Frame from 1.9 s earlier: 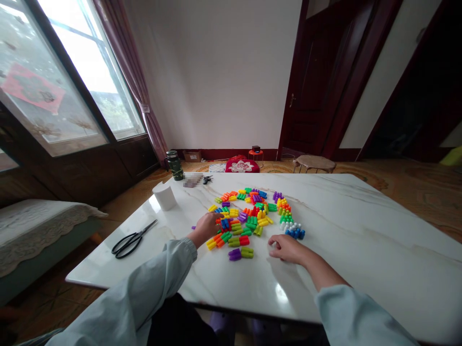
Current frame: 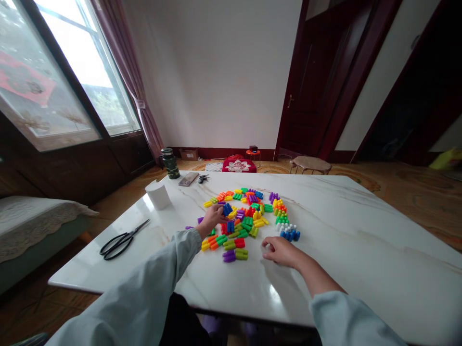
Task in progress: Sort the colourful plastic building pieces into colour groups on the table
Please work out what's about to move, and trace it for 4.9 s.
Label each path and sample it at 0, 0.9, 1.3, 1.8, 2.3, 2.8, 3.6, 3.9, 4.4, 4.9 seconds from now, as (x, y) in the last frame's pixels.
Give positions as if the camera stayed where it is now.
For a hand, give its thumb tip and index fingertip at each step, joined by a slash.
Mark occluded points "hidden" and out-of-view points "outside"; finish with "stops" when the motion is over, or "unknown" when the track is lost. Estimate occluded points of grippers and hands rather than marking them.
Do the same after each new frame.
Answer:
red building piece: (224, 228) (236, 224) (243, 221) (278, 235) (287, 242) stops
red building piece: hidden hidden hidden (250, 213) (250, 213) (250, 213) (257, 215) (258, 224) stops
left hand: (224, 208)/(227, 206) (226, 232)/(231, 219) (242, 223)/(242, 223) (247, 235)/(246, 233) (234, 242)/(240, 241) (234, 246)/(238, 242) (235, 236)/(238, 229) (223, 223)/(229, 219) (214, 216)/(216, 216) (215, 217)/(217, 215)
right hand: (266, 257)/(262, 249) (265, 257)/(261, 249) (257, 232)/(253, 222) (283, 235)/(281, 232) (293, 243)/(289, 239) (276, 228)/(274, 228) (258, 208)/(256, 210) (264, 220)/(262, 219) (259, 226)/(255, 222) (254, 225)/(250, 222)

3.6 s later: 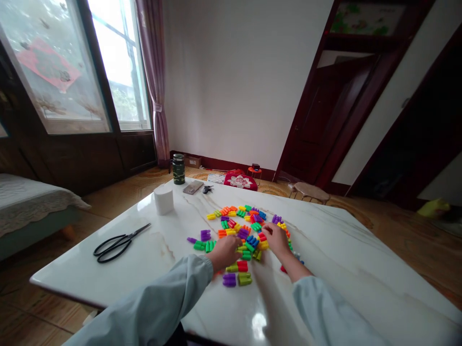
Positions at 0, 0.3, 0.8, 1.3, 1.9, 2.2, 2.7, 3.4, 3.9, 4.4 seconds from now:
red building piece: (263, 236) (264, 246) (266, 245) (265, 244) (264, 240) (270, 256) (311, 272) (301, 271) stops
red building piece: (243, 266) (243, 266) (243, 266) (243, 266) (243, 266) (243, 266) (243, 266) (243, 266) (246, 258) (258, 262)
lime green building piece: (232, 268) (232, 268) (232, 268) (232, 268) (232, 268) (232, 268) (232, 268) hidden hidden (250, 249)
left hand: (239, 256)/(242, 249) (227, 239)/(233, 236) (216, 230)/(217, 231) (218, 231)/(220, 230) (260, 235)/(251, 231) (269, 259)/(262, 253) (234, 263)/(240, 259) (236, 265)/(248, 261) (243, 264)/(246, 259) (259, 258)/(256, 253)
right hand: (264, 229)/(262, 232) (269, 244)/(266, 242) (265, 249)/(261, 243) (261, 248)/(257, 244) (260, 245)/(261, 231) (259, 258)/(258, 254) (309, 277)/(309, 274) (300, 267)/(301, 266) (272, 277)/(271, 277) (256, 264)/(255, 261)

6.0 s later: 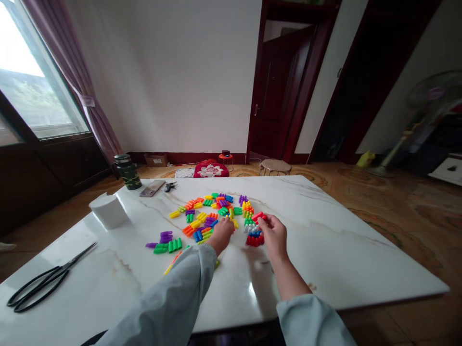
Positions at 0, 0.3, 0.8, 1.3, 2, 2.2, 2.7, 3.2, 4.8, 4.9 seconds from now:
red building piece: (259, 218) (257, 221) (268, 242) (261, 246) stops
red building piece: hidden (222, 228) (246, 245) (251, 246) stops
left hand: (229, 233)/(232, 230) (221, 234)/(223, 229) (248, 250)/(248, 247) (251, 252)/(249, 245) (247, 283)/(254, 268) (228, 294)/(238, 278) (202, 245)/(205, 226) (204, 250)/(208, 228) (207, 221)/(208, 218) (210, 223)/(210, 220)
right hand: (259, 217)/(260, 217) (258, 221)/(257, 220) (271, 247)/(266, 243) (267, 249)/(264, 243) (261, 264)/(263, 262) (250, 269)/(250, 270) (231, 255)/(229, 248) (212, 246)/(211, 223) (211, 229)/(212, 218) (212, 229)/(213, 220)

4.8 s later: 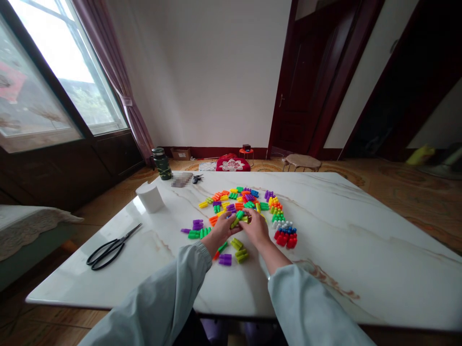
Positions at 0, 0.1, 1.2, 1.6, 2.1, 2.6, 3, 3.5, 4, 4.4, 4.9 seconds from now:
purple building piece: (225, 259) (225, 259) (225, 259) (225, 259) (225, 259) (234, 249) (235, 248) (235, 247) (235, 239) (238, 229) (240, 227)
lime green building piece: (242, 256) (242, 256) (242, 256) (242, 256) (242, 256) (241, 250) (240, 246) (239, 241) (242, 238) (240, 248) (240, 248)
lime green building piece: (237, 245) (237, 245) (237, 245) (237, 245) (237, 245) hidden hidden hidden (240, 234) hidden hidden
yellow building piece: hidden hidden hidden hidden hidden (228, 251) (229, 249) (228, 248) (226, 240) (227, 235) (228, 229)
orange building piece: (216, 252) (216, 252) (216, 252) (216, 252) (216, 252) (222, 248) (226, 245) (231, 241) (229, 235) (230, 230) (230, 222)
green building piece: (222, 247) (222, 247) (222, 247) (222, 247) (222, 247) (232, 244) (233, 241) hidden hidden hidden hidden
left hand: (236, 213)/(237, 211) (239, 216)/(239, 213) (238, 215)/(239, 222) (237, 223)/(238, 212) (215, 279)/(219, 238) (235, 259)/(233, 236) (234, 257)/(234, 234) (232, 257)/(233, 233) (232, 250)/(231, 229) (237, 236)/(232, 220) (234, 233)/(230, 213)
right hand: (241, 222)/(241, 211) (242, 221)/(242, 213) (240, 217)/(239, 216) (241, 222)/(240, 213) (239, 273)/(243, 236) (233, 258)/(234, 237) (236, 256)/(235, 235) (238, 254)/(235, 234) (237, 246)/(239, 232) (239, 234)/(235, 228) (241, 233)/(238, 228)

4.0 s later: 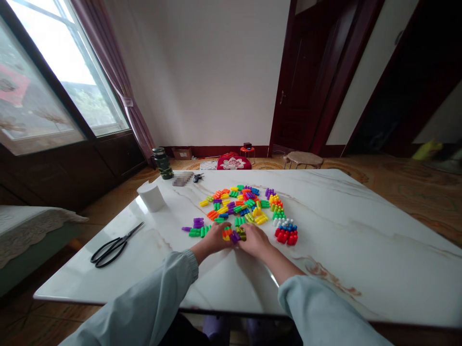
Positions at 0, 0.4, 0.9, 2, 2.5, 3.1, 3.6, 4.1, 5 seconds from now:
purple building piece: (235, 236) (238, 227) (239, 225) hidden hidden hidden hidden hidden hidden
yellow building piece: (226, 237) (227, 232) (227, 226) (236, 222) (234, 224) hidden hidden (225, 223) (227, 230)
orange building piece: (228, 233) (229, 227) (228, 219) (242, 218) (243, 215) (235, 214) (231, 213) (236, 217) (232, 219)
left hand: (233, 247)/(231, 227) (237, 233)/(232, 217) (234, 231)/(231, 211) (245, 225)/(244, 225) (240, 215)/(239, 221) (245, 223)/(239, 224) (241, 217)/(236, 220) (229, 209)/(234, 212) (212, 195)/(221, 195)
right hand: (237, 243)/(239, 230) (239, 231)/(235, 225) (240, 230)/(238, 225) (244, 211)/(247, 218) (249, 208)/(249, 214) (240, 212)/(242, 216) (252, 209)/(257, 214) (247, 221)/(248, 218) (245, 219)/(249, 204)

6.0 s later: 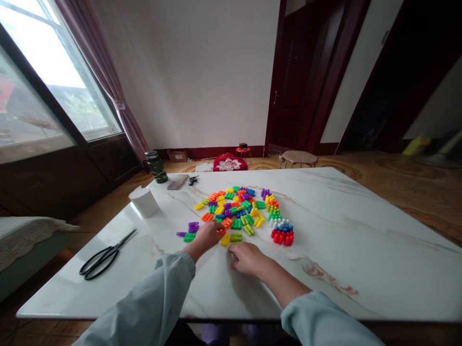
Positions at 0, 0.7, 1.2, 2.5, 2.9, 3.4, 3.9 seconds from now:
purple building piece: (193, 227) (193, 227) (193, 227) (199, 217) (233, 216) (238, 217) (238, 217)
left hand: (221, 234)/(225, 231) (236, 239)/(241, 232) (234, 240)/(240, 230) (235, 243)/(238, 234) stops
right hand: (233, 267)/(230, 258) (232, 258)/(230, 261) (236, 258)/(232, 263) (202, 219)/(201, 216) (238, 210)/(239, 212) (238, 200)/(237, 191) (236, 193)/(237, 194)

